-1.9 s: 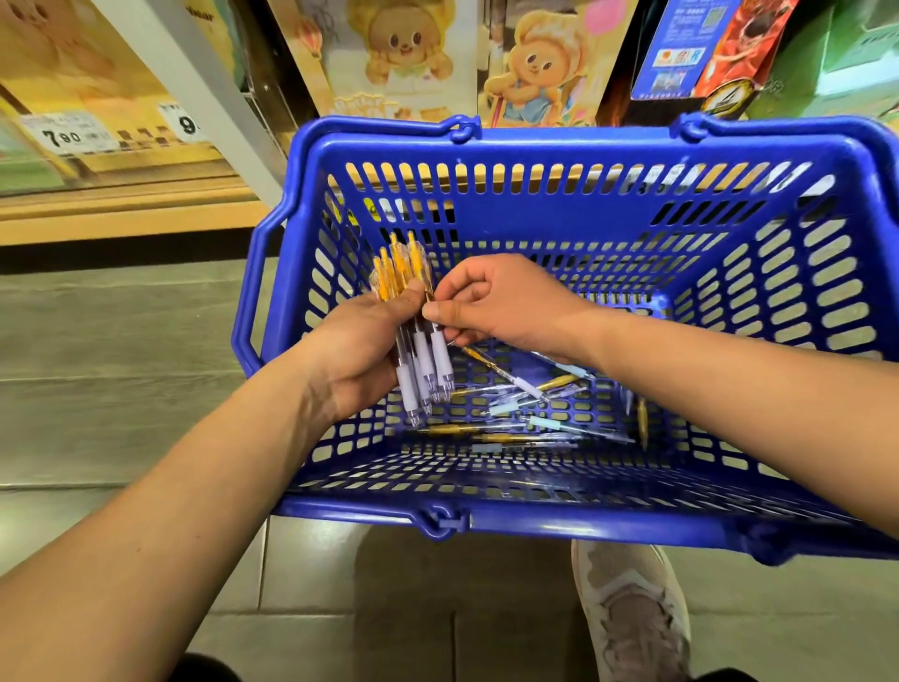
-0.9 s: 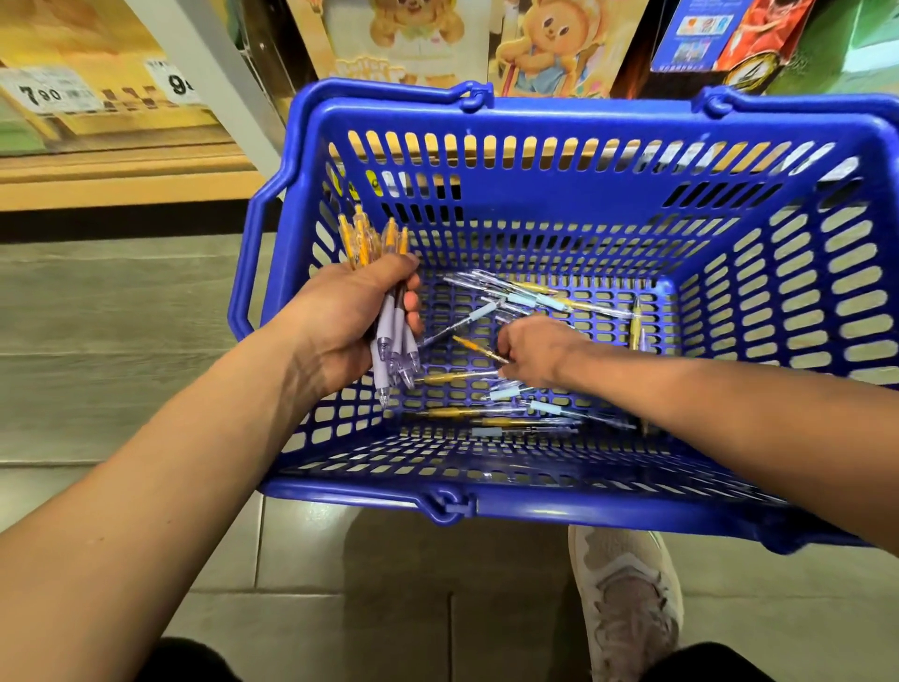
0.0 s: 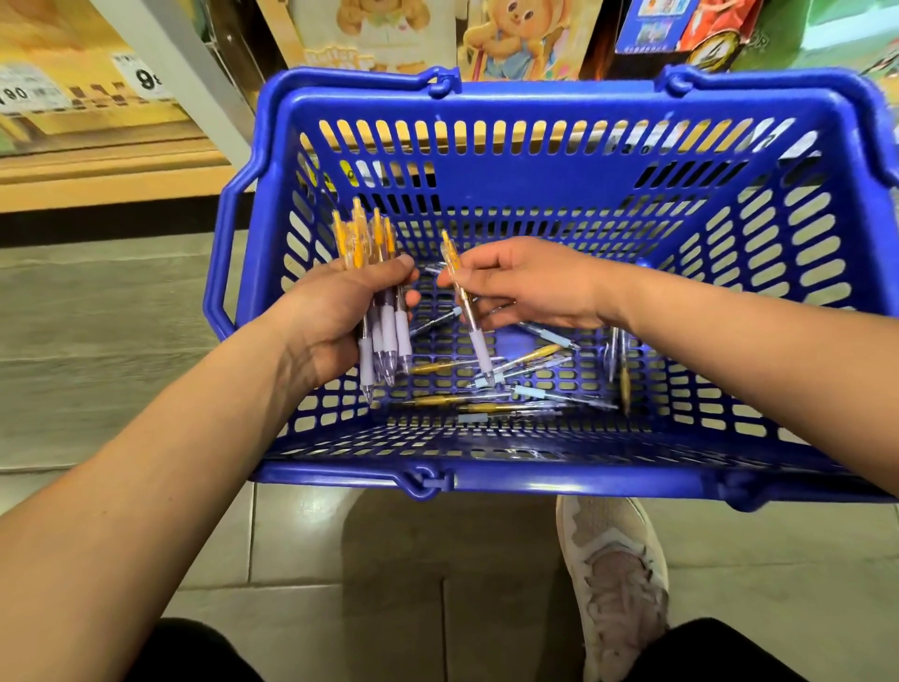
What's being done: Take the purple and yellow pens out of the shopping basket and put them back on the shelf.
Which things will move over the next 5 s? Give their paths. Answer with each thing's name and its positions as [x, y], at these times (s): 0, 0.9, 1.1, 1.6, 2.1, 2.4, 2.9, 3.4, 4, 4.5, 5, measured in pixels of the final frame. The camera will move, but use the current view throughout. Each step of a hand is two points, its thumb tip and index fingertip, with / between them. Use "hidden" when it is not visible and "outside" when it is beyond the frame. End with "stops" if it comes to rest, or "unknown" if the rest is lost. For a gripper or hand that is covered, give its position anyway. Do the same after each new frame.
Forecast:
bunch of yellow pens with purple grips: [375, 295] [376, 267] [388, 220] hidden hidden hidden hidden hidden hidden hidden hidden
yellow pen with purple grip: [468, 308] [425, 238] [466, 160] hidden hidden hidden hidden hidden hidden hidden hidden
left hand: [414, 264]/[418, 269] [413, 225]/[430, 234] [427, 165]/[454, 176] unknown
right hand: [452, 276]/[435, 283] [428, 206]/[411, 210] [457, 135]/[438, 146] unknown

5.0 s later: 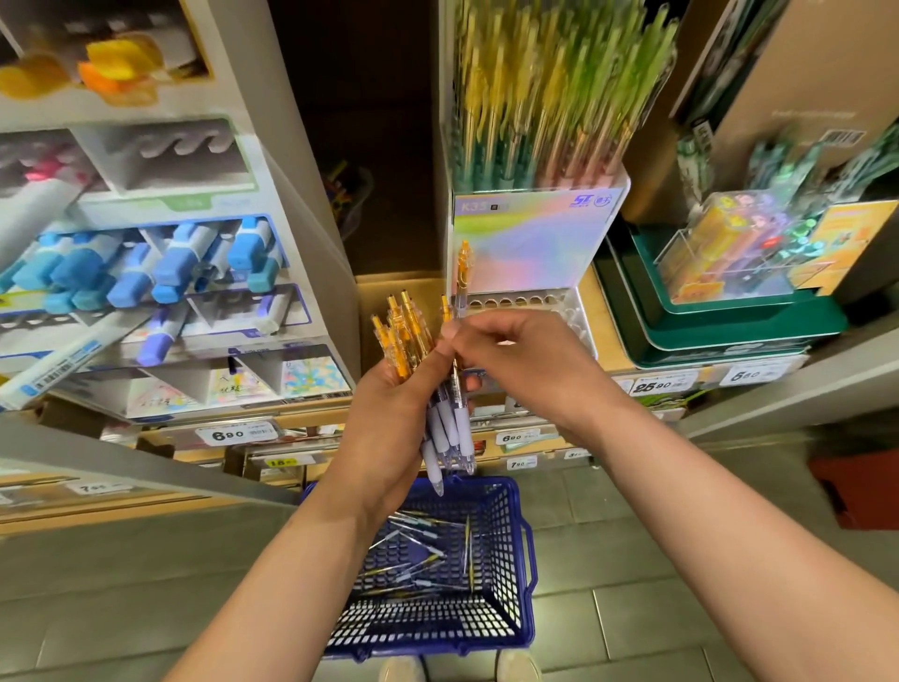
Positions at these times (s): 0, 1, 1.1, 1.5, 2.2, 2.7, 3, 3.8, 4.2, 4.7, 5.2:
bunch of yellow pens with purple grips: [424, 388] [427, 398] [428, 397] [427, 392] [418, 398] [415, 393] [416, 391] [419, 408] [428, 419] [427, 412] [435, 423]
yellow pen with purple grip: [457, 380] [478, 282] [478, 282] [478, 280] [478, 280] [478, 280] [478, 280] [478, 280] [478, 280] hidden hidden
yellow pen with purple grip: hidden [454, 378] [456, 379] [462, 369] [497, 254] [470, 283] [467, 295] hidden hidden hidden hidden
yellow pen with purple grip: hidden hidden hidden hidden hidden [437, 374] [440, 372] [522, 282] [501, 268] [480, 296] hidden
left hand: [448, 346]/[468, 356] [444, 354]/[460, 353] [443, 351]/[460, 348] [450, 343]/[472, 343] [440, 355]/[455, 353] [436, 353]/[447, 358] [438, 351]/[446, 353] [442, 367]/[459, 362] [449, 370]/[459, 362] [450, 365]/[457, 364] [461, 370]/[483, 370]
right hand: [450, 328]/[449, 336] [483, 269]/[484, 260] [479, 274]/[482, 268] [465, 313]/[452, 330] [507, 246]/[513, 235] [476, 274]/[477, 265] [467, 297]/[473, 296] [541, 265]/[534, 263] [513, 261]/[512, 254] [482, 294]/[490, 295] [450, 344]/[444, 349]

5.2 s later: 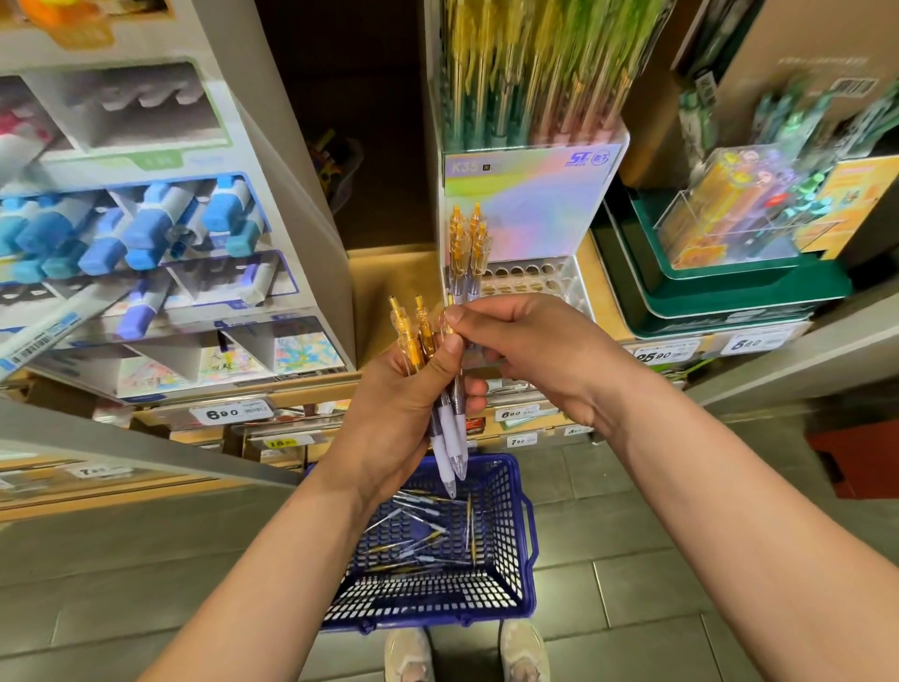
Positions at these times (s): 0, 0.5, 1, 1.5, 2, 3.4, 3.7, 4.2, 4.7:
yellow pen with purple grip: [458, 382] [458, 366] [503, 248] [463, 285] hidden hidden hidden hidden hidden
yellow pen with purple grip: hidden hidden hidden hidden [451, 372] [478, 286] hidden hidden hidden
yellow pen with purple grip: hidden hidden hidden hidden hidden [459, 375] [463, 373] [504, 254] [464, 300]
yellow pen with purple grip: hidden hidden hidden hidden hidden [430, 418] [427, 415] [412, 433] [427, 409]
left hand: [456, 338]/[479, 340] [449, 344]/[472, 348] [432, 348]/[462, 356] [435, 356]/[446, 339] [440, 345]/[468, 344] [461, 372]/[463, 355] [459, 366]/[470, 355] [433, 359]/[427, 382] [431, 378]/[446, 357]
right hand: [444, 312]/[438, 319] [460, 329]/[463, 310] [518, 239]/[529, 217] [466, 275]/[472, 260] [471, 318]/[457, 318] [489, 298]/[492, 297] [468, 345]/[464, 332] [514, 256]/[519, 239] [468, 301]/[469, 289]

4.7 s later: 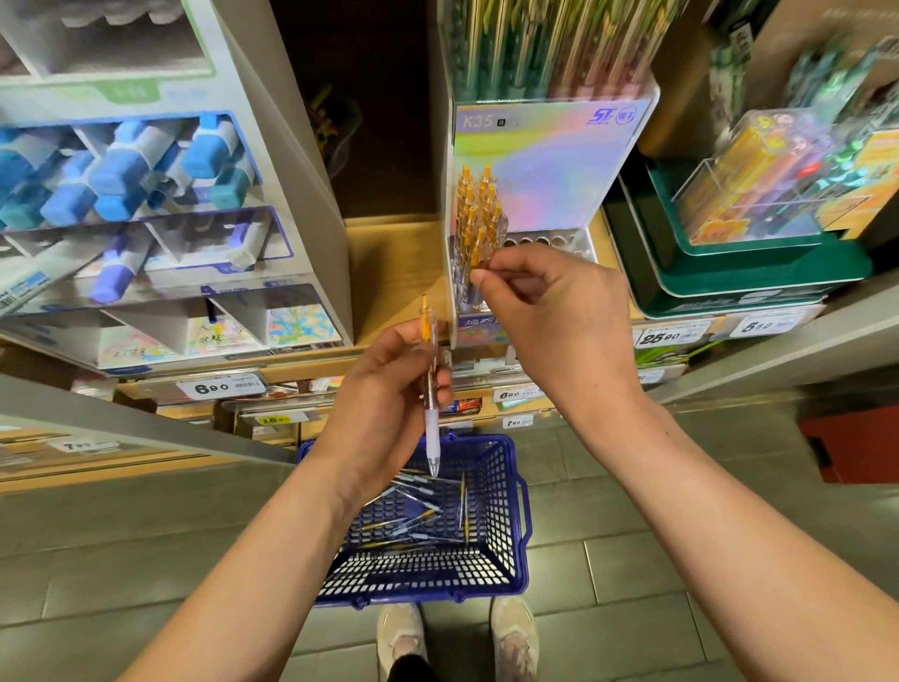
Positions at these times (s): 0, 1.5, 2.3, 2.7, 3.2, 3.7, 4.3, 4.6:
yellow pen with purple grip: [430, 387] [495, 271] hidden hidden hidden hidden hidden hidden
left hand: [435, 354]/[451, 333] [454, 343]/[472, 342] [341, 436]/[376, 441] [322, 526]/[339, 530] [361, 524]/[367, 527] [360, 498]/[365, 502] [375, 511]/[378, 514] [367, 505]/[366, 508]
right hand: [477, 272]/[479, 259] [501, 273]/[506, 259] [444, 424]/[423, 414] [382, 533]/[383, 528] [404, 527]/[409, 524] [432, 501]/[431, 494] [385, 534]/[383, 529] [411, 523]/[407, 514]

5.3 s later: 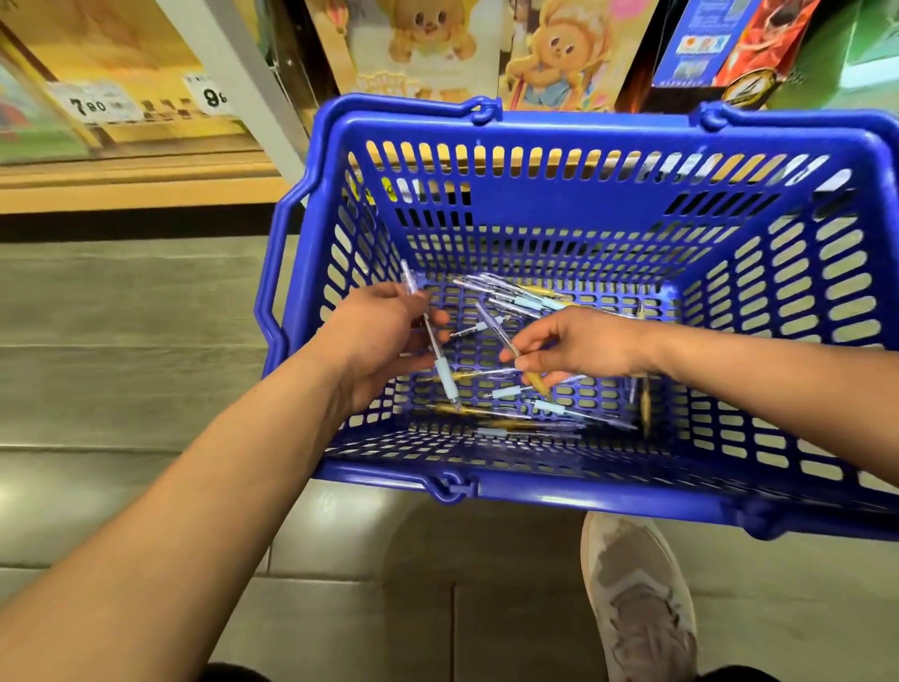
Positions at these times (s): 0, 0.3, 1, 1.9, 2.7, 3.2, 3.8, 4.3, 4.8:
purple pen with yellow grip: [513, 350] [504, 344] [566, 350] hidden hidden hidden [579, 353] stops
purple pen with blue grip: [531, 387] [531, 387] [531, 387] [469, 381] hidden hidden hidden hidden hidden
purple pen with blue grip: [579, 415] [579, 415] [579, 415] [579, 415] [581, 415] [544, 394] [443, 338] hidden hidden
bunch of purple pens with blue grips: hidden hidden hidden hidden [431, 336] [415, 317] [423, 337] [391, 316] [383, 306]
left hand: [423, 294]/[432, 300] [433, 285]/[448, 294] [435, 282]/[442, 289] [440, 294]/[449, 308] [461, 287]/[464, 317] [443, 291]/[456, 302] [454, 300]/[468, 320] [440, 284]/[427, 293] [409, 269]/[417, 287]
right hand: [514, 365]/[501, 358] [503, 337]/[484, 339] [586, 352]/[579, 352] [494, 362]/[474, 358] [579, 405]/[580, 403] [552, 395]/[556, 391] [459, 294]/[449, 311] [499, 334]/[480, 322] [467, 305]/[474, 308]

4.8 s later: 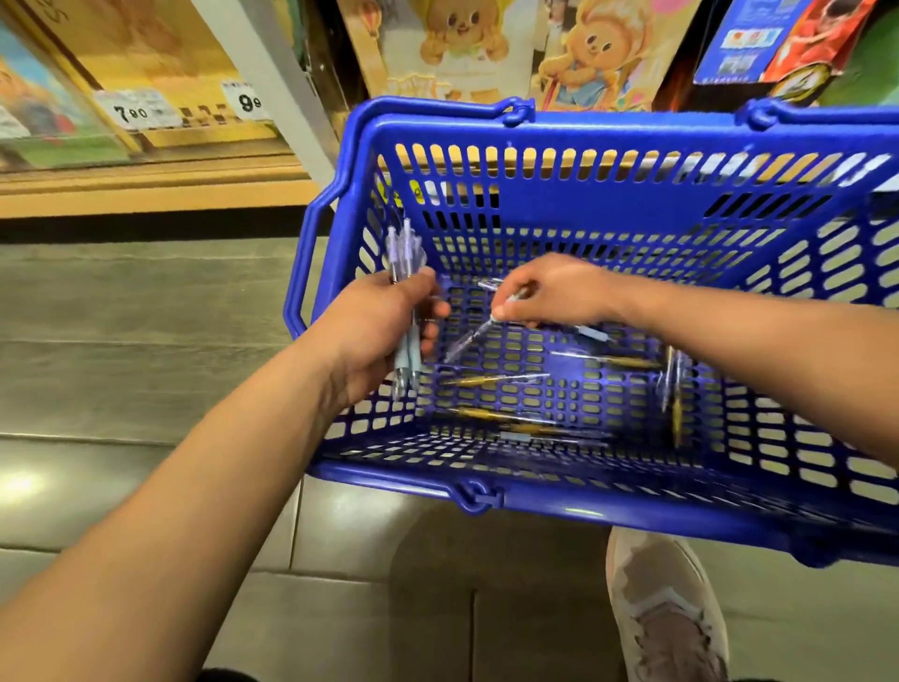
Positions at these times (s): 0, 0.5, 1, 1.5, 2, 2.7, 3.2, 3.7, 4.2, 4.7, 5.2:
purple pen with blue grip: [485, 326] [514, 270] [468, 293] hidden hidden hidden hidden hidden hidden hidden hidden
bunch of purple pens with blue grips: [407, 309] [411, 308] [449, 310] [422, 320] [416, 320] [432, 309] [430, 317] [437, 309] [433, 300] [440, 303] [450, 304]
purple pen with blue grip: hidden hidden hidden [547, 315] [527, 311] [464, 302] hidden hidden hidden hidden hidden
purple pen with blue grip: hidden hidden hidden hidden hidden [568, 284] [550, 284] [551, 294] [517, 280] [480, 282] hidden
left hand: [433, 273]/[441, 290] [430, 270]/[436, 281] [473, 271]/[487, 288] [448, 290]/[446, 297] [446, 295]/[440, 302] [452, 274]/[468, 282] [454, 280]/[459, 289] [464, 271]/[466, 283] [464, 262]/[462, 280] [470, 263]/[476, 285] [469, 274]/[475, 293]
right hand: [491, 309]/[498, 312] [545, 285]/[534, 291] [470, 348]/[467, 328] [546, 325]/[555, 319] [569, 303]/[557, 294] [465, 342]/[471, 336] [568, 304]/[561, 287] [602, 297]/[577, 285] [525, 298]/[522, 299] [473, 308]/[486, 299] [473, 315]/[464, 324]

